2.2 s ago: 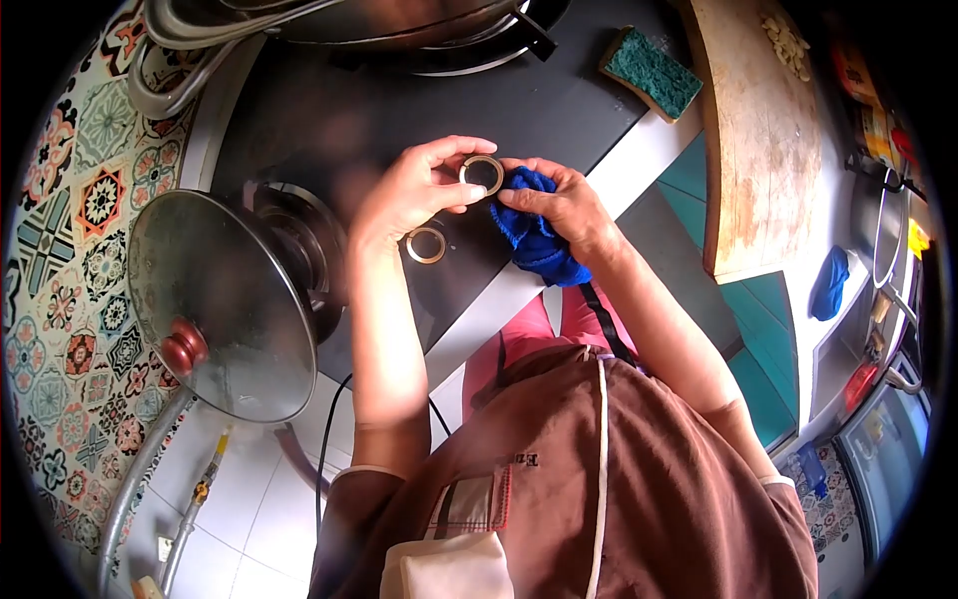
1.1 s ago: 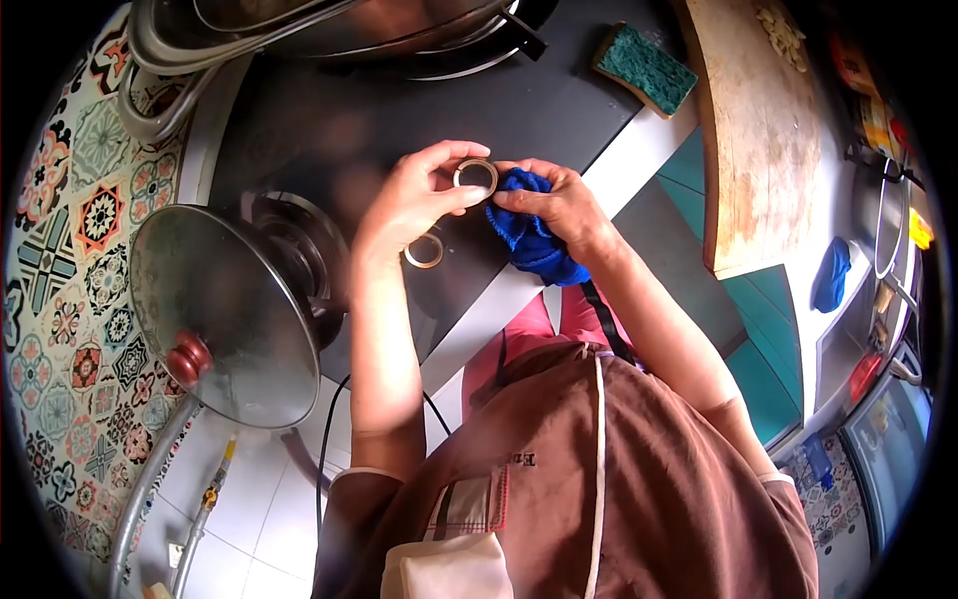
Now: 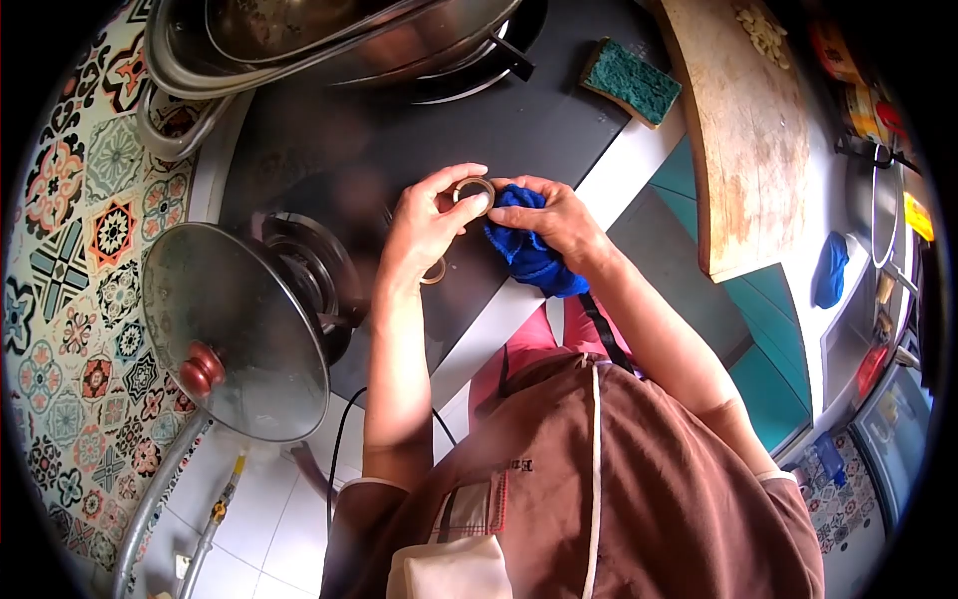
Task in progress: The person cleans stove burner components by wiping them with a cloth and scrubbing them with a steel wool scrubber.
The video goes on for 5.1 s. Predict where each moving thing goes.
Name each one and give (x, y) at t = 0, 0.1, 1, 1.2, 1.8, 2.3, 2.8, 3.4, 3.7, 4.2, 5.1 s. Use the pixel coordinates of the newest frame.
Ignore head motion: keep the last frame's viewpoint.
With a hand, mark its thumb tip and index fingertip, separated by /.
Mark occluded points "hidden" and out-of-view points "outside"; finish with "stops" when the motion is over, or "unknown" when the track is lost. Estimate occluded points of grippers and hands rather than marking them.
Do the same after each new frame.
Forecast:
blue cleaning cloth: (530, 247) (529, 247) (529, 246) (529, 247) (529, 247) (528, 248) (537, 239) (557, 200) (462, 190) (537, 221) (467, 211)
left hand: (484, 197)/(484, 173) (483, 196)/(483, 171) (480, 184)/(481, 173) (480, 191)/(482, 175) (469, 168)/(480, 173) (473, 209)/(477, 170) (445, 168)/(460, 176) (445, 242)/(448, 214) (435, 210)/(451, 182) (444, 208)/(459, 176) (429, 217)/(457, 178)
right hand: (494, 212)/(490, 192) (492, 213)/(488, 192) (491, 213)/(489, 193) (491, 212)/(489, 192) (490, 211)/(490, 193) (496, 198)/(494, 183) (521, 174)/(504, 173) (545, 165)/(549, 130) (469, 197)/(454, 175) (535, 215)/(515, 203) (469, 204)/(447, 184)

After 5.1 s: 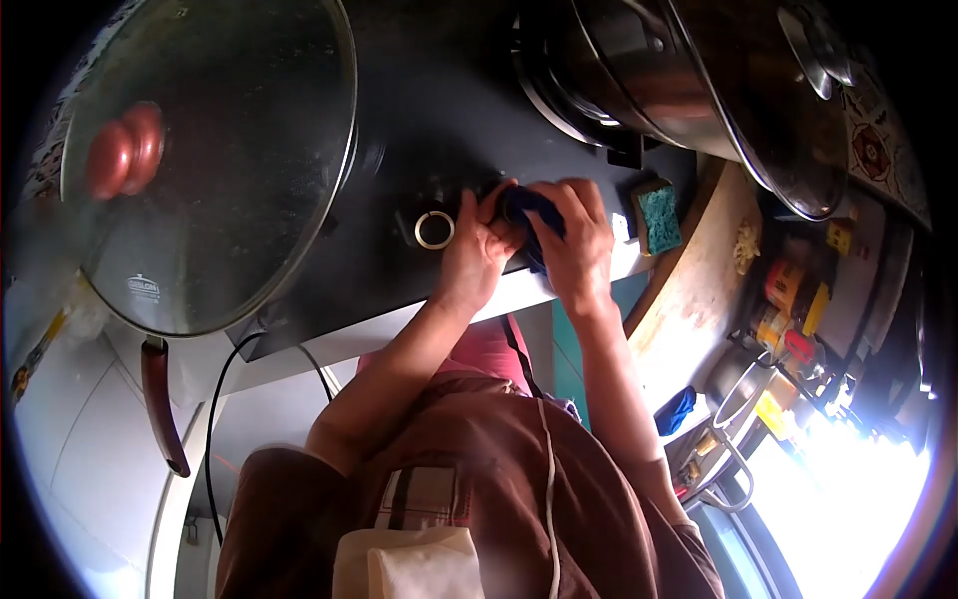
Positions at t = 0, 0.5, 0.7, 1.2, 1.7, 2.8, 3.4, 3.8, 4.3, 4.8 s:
blue cleaning cloth: (533, 220) (576, 270) (567, 232) (547, 239) (542, 238) (557, 320) (531, 335) (526, 312) (524, 274) (532, 258)
left hand: (463, 191)/(510, 181) (482, 192)/(518, 183) (509, 206)/(513, 183) (524, 223)/(507, 189) (524, 223)/(507, 188) (499, 266)/(486, 240) (508, 298)/(504, 296) (517, 232)/(557, 198) (547, 196)/(535, 196) (546, 192)/(532, 194)
right hand: (535, 216)/(541, 189) (579, 245)/(589, 233) (560, 173)/(570, 156) (531, 184)/(541, 176) (544, 198)/(552, 200) (575, 283)/(557, 266) (560, 339)/(555, 319) (541, 295)/(528, 276) (531, 258)/(546, 232) (535, 249)/(549, 226)

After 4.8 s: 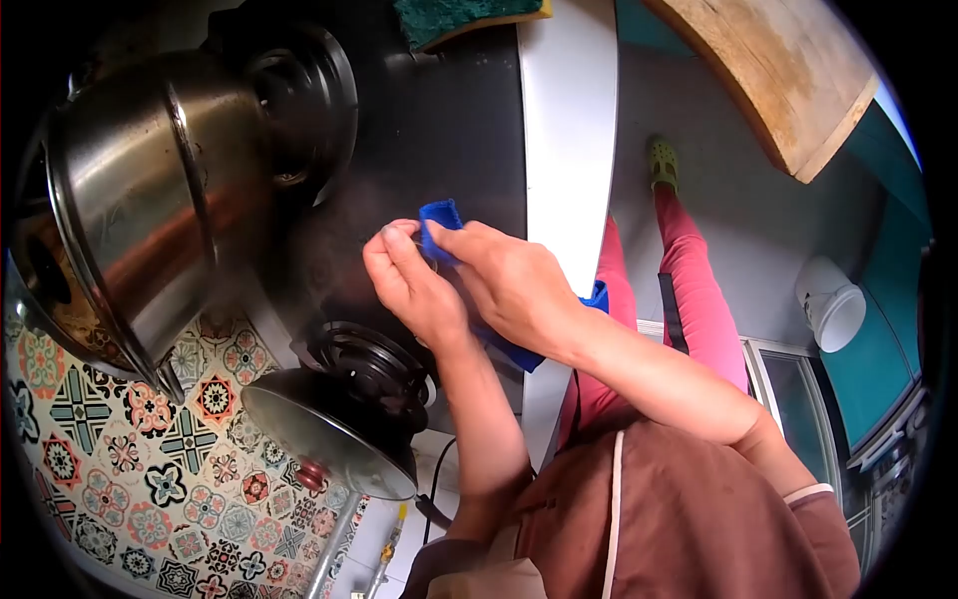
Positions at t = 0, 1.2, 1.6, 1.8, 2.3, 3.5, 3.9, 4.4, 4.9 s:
blue cleaning cloth: (467, 279) (523, 281) (527, 284) (528, 283) (533, 219) hidden hidden hidden hidden
left hand: (390, 235)/(409, 229) (407, 229)/(405, 216) (442, 264)/(413, 220) (445, 259)/(416, 225) (448, 249)/(412, 224) (824, 298)/(793, 282) unknown
right hand: (465, 261)/(438, 231) (496, 246)/(496, 220) (512, 238)/(508, 216) (511, 240)/(508, 220) (472, 155)/(480, 122) unknown

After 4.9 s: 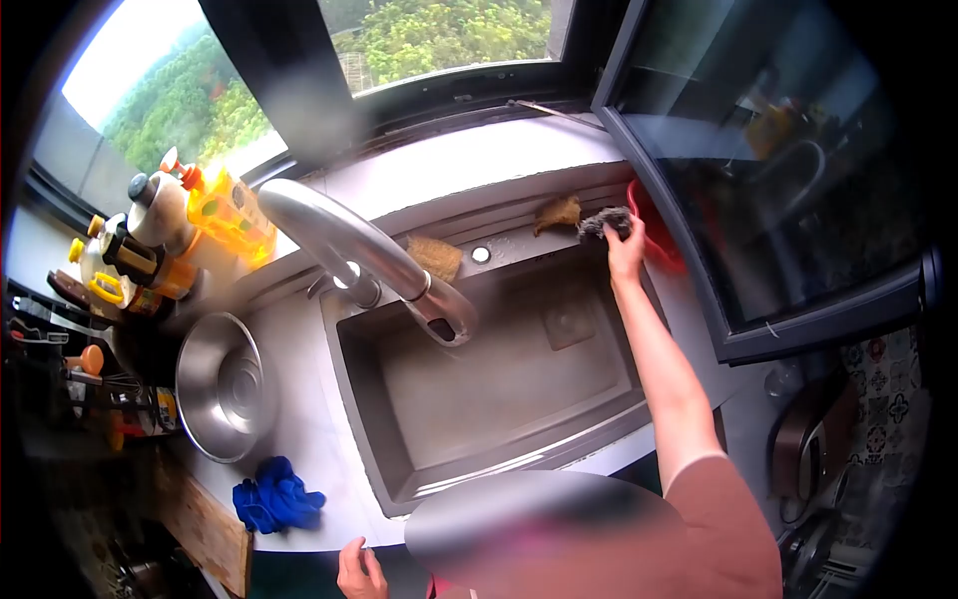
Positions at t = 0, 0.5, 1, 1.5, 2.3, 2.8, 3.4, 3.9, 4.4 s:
steel wool scrubber: (606, 225) (434, 500) outside outside outside outside outside outside outside
left hand: (368, 553)/(358, 538) (348, 592)/(339, 587) outside outside outside/(208, 598) stops
right hand: (607, 225)/(619, 214) (451, 489)/(434, 445) outside outside outside/(204, 595) outside outside outside outside/(206, 598)

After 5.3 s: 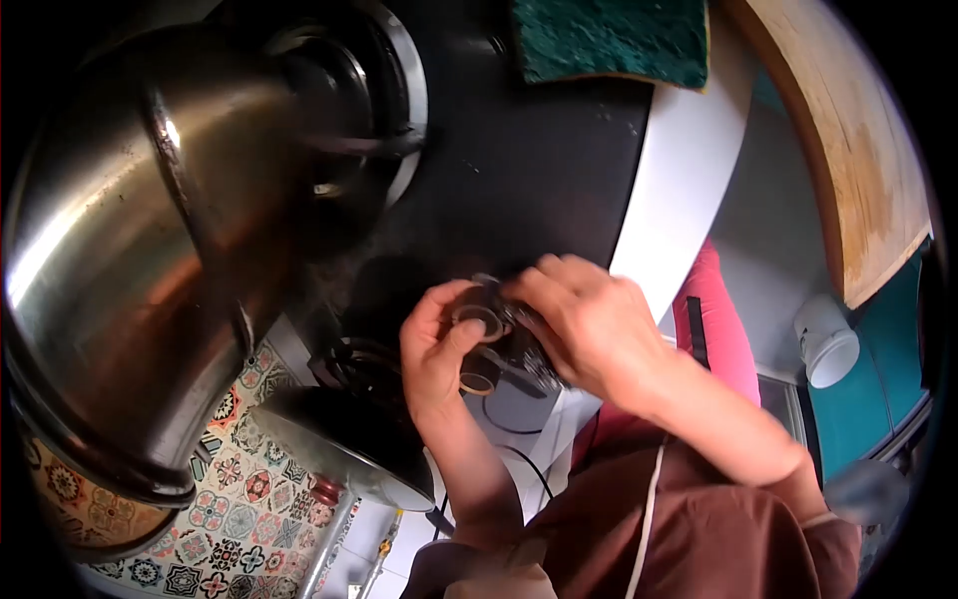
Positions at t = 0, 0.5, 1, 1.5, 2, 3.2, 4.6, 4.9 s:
steel wool scrubber: (530, 341) (516, 332) (494, 325) (539, 340) (505, 329) (530, 358) (514, 336) (528, 357)
right hand: (533, 317)/(520, 293) (513, 306)/(498, 281) (499, 295)/(483, 275) (534, 329)/(522, 307) (504, 297)/(485, 271) (533, 335)/(528, 314) (518, 305)/(522, 290) (527, 322)/(529, 304)

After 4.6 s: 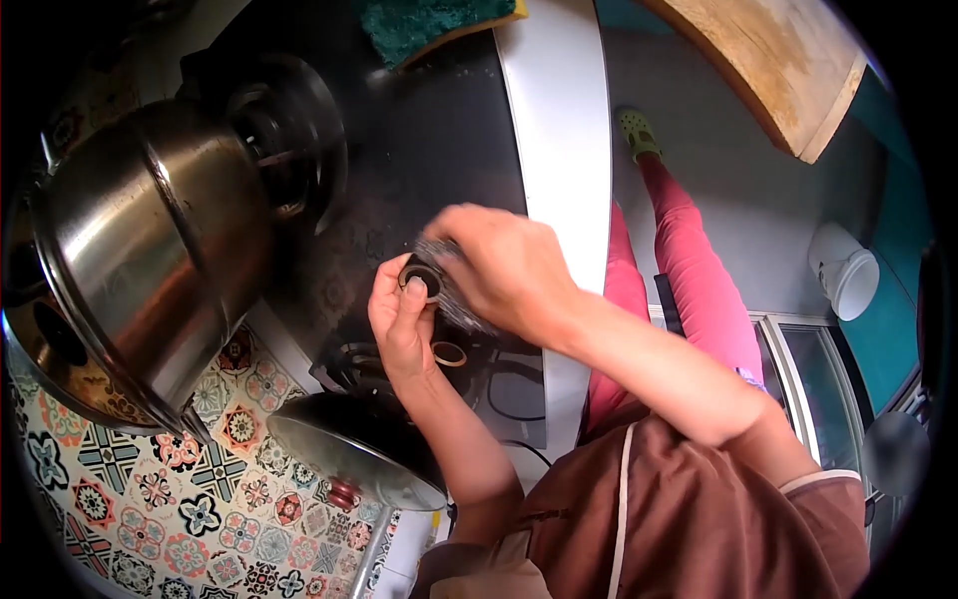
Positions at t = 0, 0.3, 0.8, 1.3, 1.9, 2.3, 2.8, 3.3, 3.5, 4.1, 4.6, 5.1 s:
steel wool scrubber: (454, 288) (471, 305) (439, 280) (454, 291) (475, 315) (547, 295) (480, 300) (477, 294) (474, 301) (471, 300) (472, 311) (459, 316)
left hand: (414, 279)/(410, 255) (414, 278)/(411, 254) (412, 278)/(410, 256) (413, 278)/(411, 255) (411, 277)/(410, 254) (397, 274)/(402, 246) (394, 286)/(413, 256) (399, 282)/(418, 252) (397, 285)/(414, 252) (398, 286)/(418, 259) (386, 294)/(422, 273) (388, 286)/(415, 266)
right hand: (451, 258)/(450, 243) (462, 272)/(458, 254) (444, 251)/(441, 237) (452, 262)/(448, 246) (474, 295)/(469, 278) (539, 281)/(531, 252) (491, 282)/(453, 290) (482, 278)/(446, 298) (473, 282)/(442, 305) (469, 276)/(433, 309) (478, 287)/(430, 315) (469, 297)/(424, 319)

